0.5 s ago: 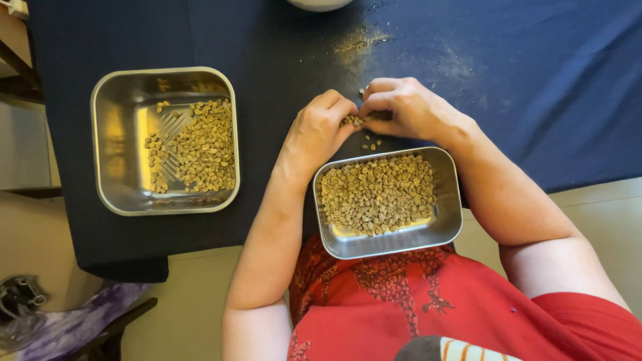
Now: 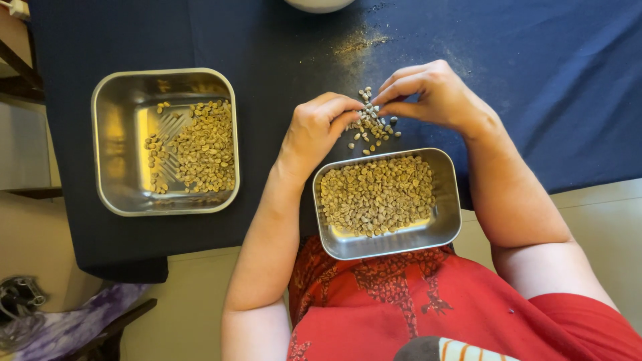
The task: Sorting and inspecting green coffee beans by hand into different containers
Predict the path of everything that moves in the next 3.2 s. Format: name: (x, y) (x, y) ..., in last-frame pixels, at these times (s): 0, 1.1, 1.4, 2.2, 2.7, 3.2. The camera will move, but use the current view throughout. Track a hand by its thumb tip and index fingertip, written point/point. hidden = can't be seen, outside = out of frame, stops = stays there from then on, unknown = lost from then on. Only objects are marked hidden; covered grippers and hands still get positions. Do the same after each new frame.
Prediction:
small rectangular steel container of coffee beans: (386, 204) (386, 204) (386, 204) (528, 102) (514, 95) (514, 95)
handful of green coffee beans: (371, 123) (368, 122) (368, 121) (371, 121) (366, 122) (358, 121)
left hand: (360, 112)/(362, 108) (365, 149)/(339, 131) (361, 130)/(336, 119) (355, 104)/(361, 102) (337, 101)/(346, 94) (319, 103)/(332, 93)
right hand: (377, 111)/(379, 108) (402, 151)/(407, 128) (385, 145)/(408, 130) (563, 110)/(570, 112) (543, 88)/(553, 67) (369, 115)/(374, 106)

